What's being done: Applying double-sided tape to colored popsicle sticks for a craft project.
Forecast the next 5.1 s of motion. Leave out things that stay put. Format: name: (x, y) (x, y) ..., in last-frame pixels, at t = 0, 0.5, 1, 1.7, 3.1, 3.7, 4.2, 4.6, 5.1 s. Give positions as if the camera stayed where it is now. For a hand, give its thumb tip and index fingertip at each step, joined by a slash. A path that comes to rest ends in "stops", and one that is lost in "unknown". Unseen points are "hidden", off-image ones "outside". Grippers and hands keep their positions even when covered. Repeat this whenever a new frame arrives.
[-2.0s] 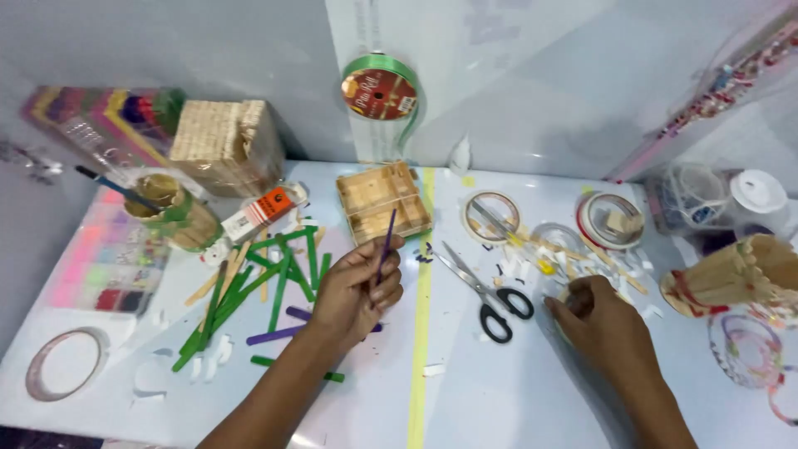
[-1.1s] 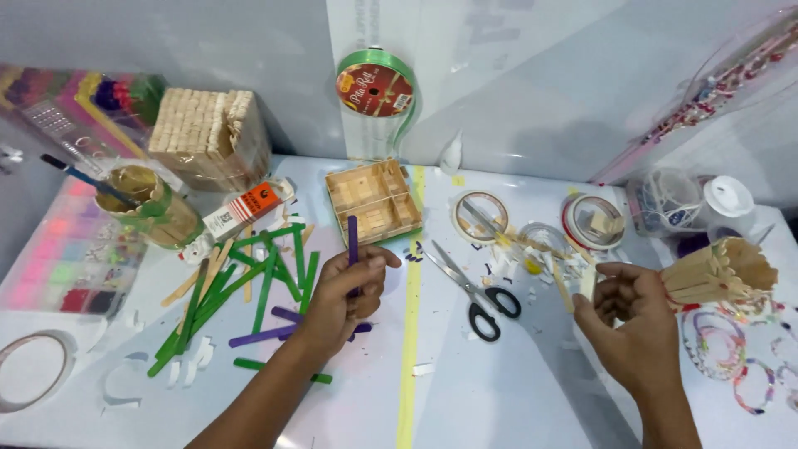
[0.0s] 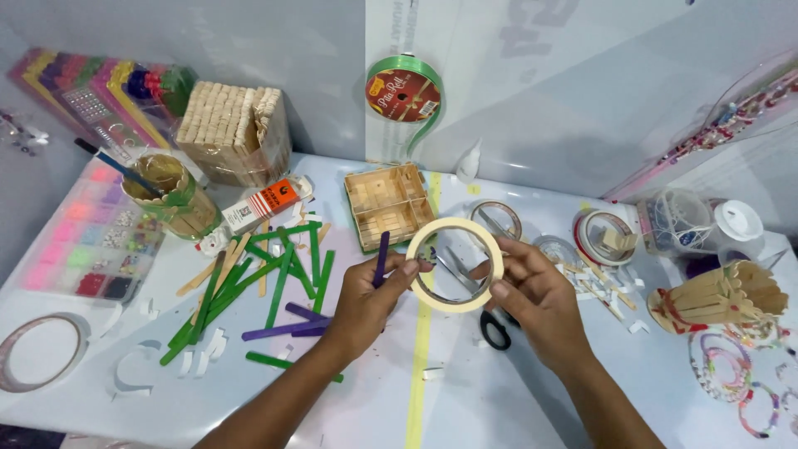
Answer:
purple popsicle stick: (380, 267) (370, 269) (382, 276) (402, 289) (397, 294) (417, 308) (419, 312) (391, 269) (417, 296)
cream double-sided tape roll: (454, 264) (456, 280) (449, 291) (462, 337) (474, 279) (490, 275) (481, 284) (472, 321) (464, 361)
left hand: (413, 264)/(431, 268) (418, 274)/(412, 239) (427, 292)/(427, 269) (440, 307)/(440, 306) (431, 286)/(433, 270) (430, 294)/(432, 290) (430, 301)/(433, 297) (406, 267)/(420, 282) (429, 290)/(469, 267)
right hand: (493, 285)/(492, 242) (453, 289)/(457, 270) (450, 302)/(452, 278) (457, 311)/(448, 296) (445, 309)/(440, 291) (458, 300)/(460, 277) (466, 298)/(453, 283) (470, 306)/(469, 307) (442, 342)/(445, 347)

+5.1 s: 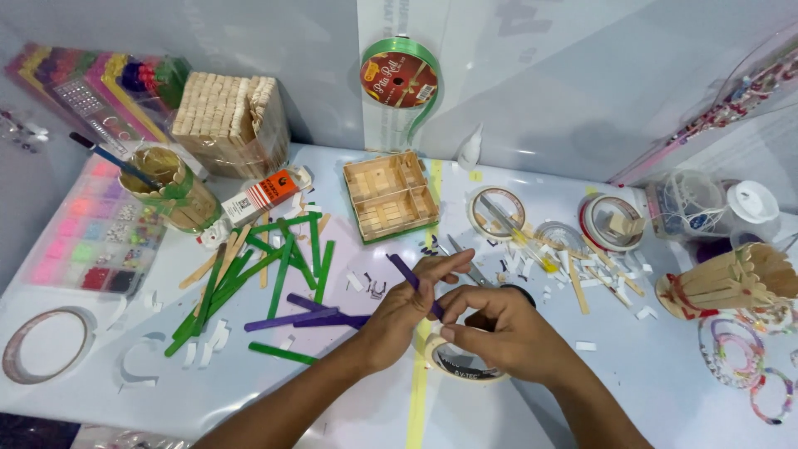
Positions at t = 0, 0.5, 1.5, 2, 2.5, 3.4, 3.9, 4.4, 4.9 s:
purple popsicle stick: (415, 284) (435, 277) (428, 296) (432, 300) (432, 300) hidden hidden (433, 272) (455, 272)
cream double-sided tape roll: (464, 349) (487, 332) (479, 323) (475, 318) (472, 315) (465, 306) (464, 295) (465, 289) (512, 301)
left hand: (425, 278)/(469, 254) (416, 273)/(429, 253) (437, 296)/(450, 285) (436, 301)/(450, 290) (436, 300)/(448, 287) (442, 298)/(444, 285) (429, 291)/(436, 294) (417, 278)/(421, 283) (420, 280)/(425, 283)
right hand: (442, 330)/(445, 335) (465, 305)/(468, 309) (452, 301)/(447, 306) (450, 305)/(444, 307) (442, 301)/(441, 304) (446, 289)/(445, 288) (442, 290)/(439, 291) (451, 299)/(448, 280) (491, 319)/(494, 302)

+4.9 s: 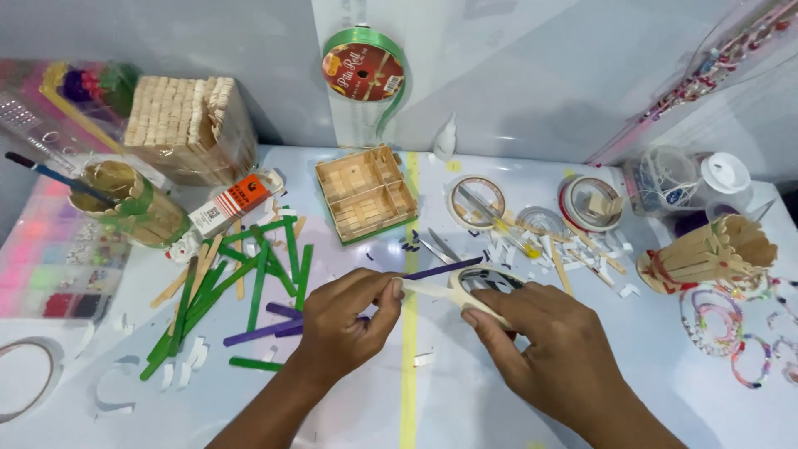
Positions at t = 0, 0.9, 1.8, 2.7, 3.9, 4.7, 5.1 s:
purple popsicle stick: (431, 272) (456, 272) (450, 274) (450, 276) (402, 279) (392, 278) (394, 273)
cream double-sided tape roll: (491, 297) (534, 276) (529, 276) (527, 276) (462, 317) (449, 325) (453, 326)
left hand: (396, 283)/(401, 285) (399, 279)/(403, 298) (398, 279)/(404, 296) (399, 281)/(406, 299) (354, 248)/(364, 256) (349, 246)/(361, 250) (335, 239)/(363, 255)
right hand: (471, 317)/(474, 299) (506, 286)/(514, 296) (502, 284)/(508, 289) (499, 284)/(502, 282) (447, 309)/(440, 311) (439, 309)/(430, 315) (444, 308)/(433, 314)

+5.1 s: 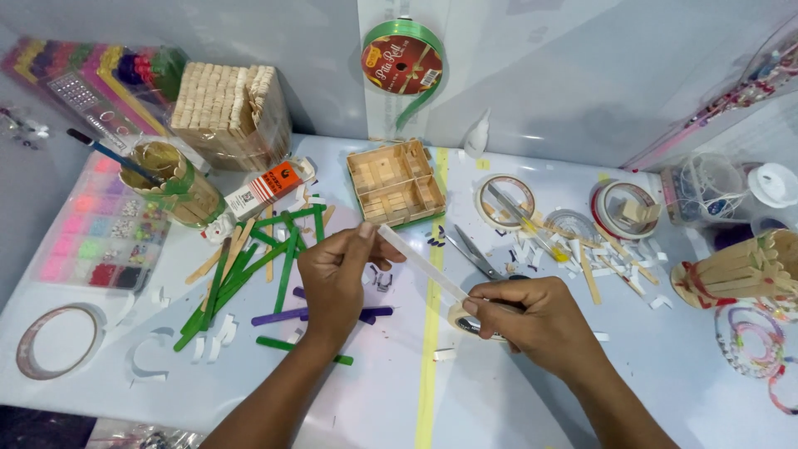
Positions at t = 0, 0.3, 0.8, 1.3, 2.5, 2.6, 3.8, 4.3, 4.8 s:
purple popsicle stick: (424, 264) (427, 268) (459, 295) hidden (453, 300) (447, 292) (464, 265) (459, 276) (447, 264)
cream double-sided tape roll: (480, 321) (482, 321) (510, 297) (516, 264) (595, 255) (598, 262) (628, 290) stops
left hand: (370, 226)/(395, 244) (376, 231)/(389, 246) (465, 302)/(462, 288) (465, 302)/(463, 303) (499, 289)/(498, 290) (488, 277)/(486, 276) (454, 241)/(452, 231) (461, 258)/(455, 273) (433, 232)/(426, 254)
right hand: (471, 303)/(459, 308) (472, 304)/(460, 309) (490, 304)/(477, 287) (492, 297)/(480, 277) (578, 248)/(584, 209) (583, 258)/(600, 207) (470, 291)/(468, 308) (465, 280)/(466, 306) (475, 296)/(464, 310)

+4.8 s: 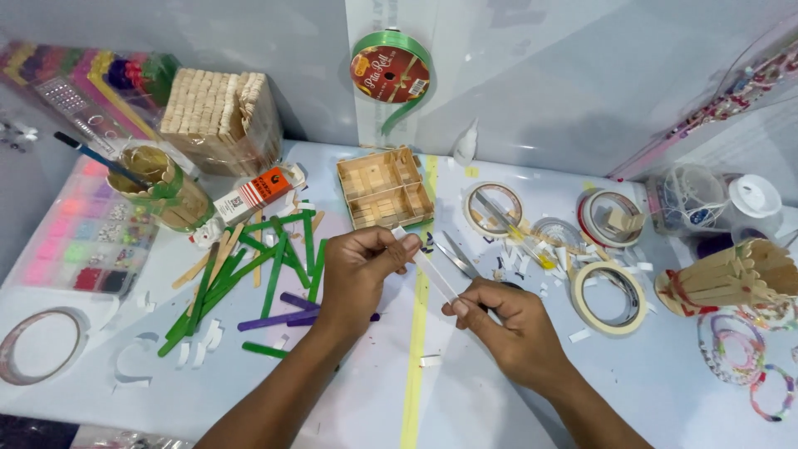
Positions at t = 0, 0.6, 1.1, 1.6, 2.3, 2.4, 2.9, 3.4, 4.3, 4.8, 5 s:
purple popsicle stick: (431, 271) (437, 266) (435, 265) (457, 264) (422, 274) (421, 273) (439, 259) (453, 280) (468, 288) (463, 285) (458, 283)
left hand: (417, 239)/(410, 261) (417, 236)/(412, 260) (417, 231)/(409, 252) (463, 265)/(477, 284) (405, 221)/(424, 228) (400, 221)/(422, 225) (448, 262)/(470, 293) (458, 289)/(470, 328) (475, 304)/(478, 347) (470, 298)/(477, 340) (462, 292)/(470, 335)
right hand: (459, 303)/(448, 316) (477, 301)/(468, 325) (473, 296)/(460, 304) (466, 287)/(461, 316) (442, 315)/(429, 337) (444, 314)/(429, 333) (442, 305)/(436, 332) (459, 274)/(451, 280) (480, 244)/(479, 279) (469, 245)/(475, 289) (446, 269)/(462, 281)

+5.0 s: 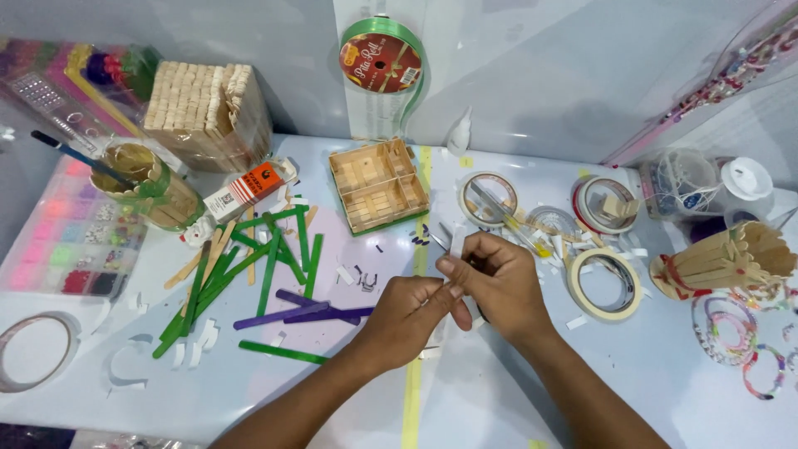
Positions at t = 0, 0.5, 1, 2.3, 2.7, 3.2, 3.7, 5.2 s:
purple popsicle stick: (454, 274) (472, 273) (470, 250) (439, 299) (443, 289) (432, 293) (430, 294) (431, 308)
blue pen with black cap: (84, 160) (84, 160) (84, 160) (84, 160) (86, 164) (89, 168) (4, 111) (430, 264)
clear rhinestone sticker sheet: (54, 106) (54, 106) (54, 106) (54, 106) (54, 106) (54, 106) (43, 102) (434, 232)
left hand: (459, 284)/(467, 327) (473, 298)/(478, 330) (460, 281)/(470, 312) (377, 218)/(383, 213) (41, 106)/outside (72, 109)/(72, 150) outside (426, 179)/(433, 194)
right hand: (442, 261)/(459, 272) (482, 224)/(484, 268) (468, 234)/(476, 269) (455, 321)/(460, 327) (466, 310)/(469, 308) (454, 317)/(462, 328) (446, 320)/(459, 332) (446, 270)/(425, 263)

